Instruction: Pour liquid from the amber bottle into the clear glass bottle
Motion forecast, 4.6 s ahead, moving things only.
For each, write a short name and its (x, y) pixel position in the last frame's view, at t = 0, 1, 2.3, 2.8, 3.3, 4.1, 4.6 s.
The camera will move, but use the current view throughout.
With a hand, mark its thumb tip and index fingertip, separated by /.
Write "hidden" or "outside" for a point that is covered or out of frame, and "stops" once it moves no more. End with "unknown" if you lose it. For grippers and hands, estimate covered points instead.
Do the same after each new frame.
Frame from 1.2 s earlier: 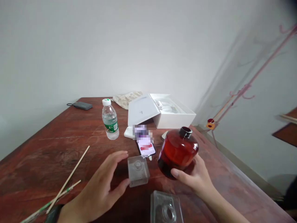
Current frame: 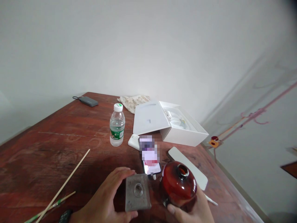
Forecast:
amber bottle: (178, 185) (174, 188) (176, 187) (169, 188) (170, 187) (167, 192) (168, 193)
clear square glass bottle: (138, 192) (132, 184) (133, 186) (133, 186) (132, 187) (133, 192) (133, 193)
left hand: (128, 211)/(133, 175) (132, 201)/(130, 166) (132, 201)/(131, 166) (133, 201)/(132, 166) (133, 203)/(133, 167) (134, 213)/(135, 173) (134, 215)/(136, 175)
right hand: (170, 200)/(175, 169) (167, 206)/(172, 173) (168, 199)/(174, 170) (168, 200)/(167, 170) (171, 198)/(168, 170) (174, 197)/(165, 176) (179, 200)/(166, 177)

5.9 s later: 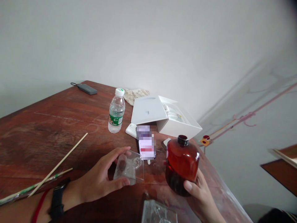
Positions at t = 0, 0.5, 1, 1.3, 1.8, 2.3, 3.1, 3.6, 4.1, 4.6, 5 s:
amber bottle: (182, 165) (185, 169) (189, 165) (188, 167) (192, 162) (188, 162) (170, 164) (169, 166) (168, 165) (161, 170) (162, 171)
clear square glass bottle: (129, 167) (129, 168) (129, 168) (129, 168) (129, 168) (129, 168) (122, 167) (123, 167) (123, 173) (123, 177) (123, 176)
left hand: (125, 181)/(127, 149) (125, 182)/(127, 150) (127, 181)/(129, 150) (126, 180)/(128, 150) (127, 181)/(128, 150) (127, 181)/(128, 149) (120, 177)/(122, 148) (119, 176)/(122, 147) (118, 187)/(125, 151) (123, 191)/(127, 154) (123, 188)/(127, 154)
right hand: (185, 181)/(174, 156) (198, 186)/(174, 157) (206, 174)/(181, 161) (203, 180)/(177, 163) (207, 173)/(189, 156) (204, 162)/(182, 155) (182, 166)/(172, 161) (182, 167)/(174, 164) (181, 167)/(172, 161) (177, 173)/(167, 163) (178, 176)/(168, 162)

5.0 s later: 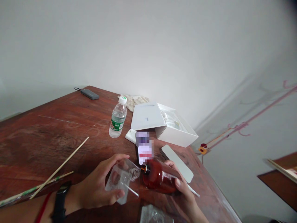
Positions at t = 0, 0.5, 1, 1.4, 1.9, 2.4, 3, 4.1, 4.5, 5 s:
amber bottle: (160, 177) (161, 178) (162, 177) (163, 178) (164, 177) stops
left hand: (123, 192)/(127, 158) (125, 192)/(128, 159) (126, 194)/(128, 158) (125, 193)/(129, 157) (127, 193)/(130, 157) (124, 194)/(129, 157) (127, 195)/(130, 158) (129, 195)/(132, 159) (128, 194)/(132, 160) (128, 192)/(133, 159)
right hand: (175, 181)/(166, 168) (174, 183)/(166, 167) (176, 183)/(168, 166) (176, 182)/(169, 166) stops

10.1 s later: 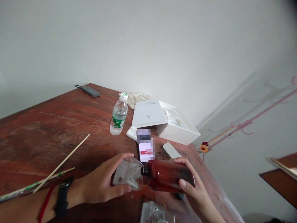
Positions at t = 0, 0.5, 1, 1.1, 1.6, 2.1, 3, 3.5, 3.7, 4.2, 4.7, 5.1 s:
right hand: (179, 179)/(175, 164) (179, 180)/(175, 164) (180, 180)/(176, 164) (180, 180)/(176, 164) (180, 181)/(176, 164) (180, 180)/(176, 164) (181, 181)/(176, 164) (182, 182)/(177, 164) (182, 183)/(177, 165) stops

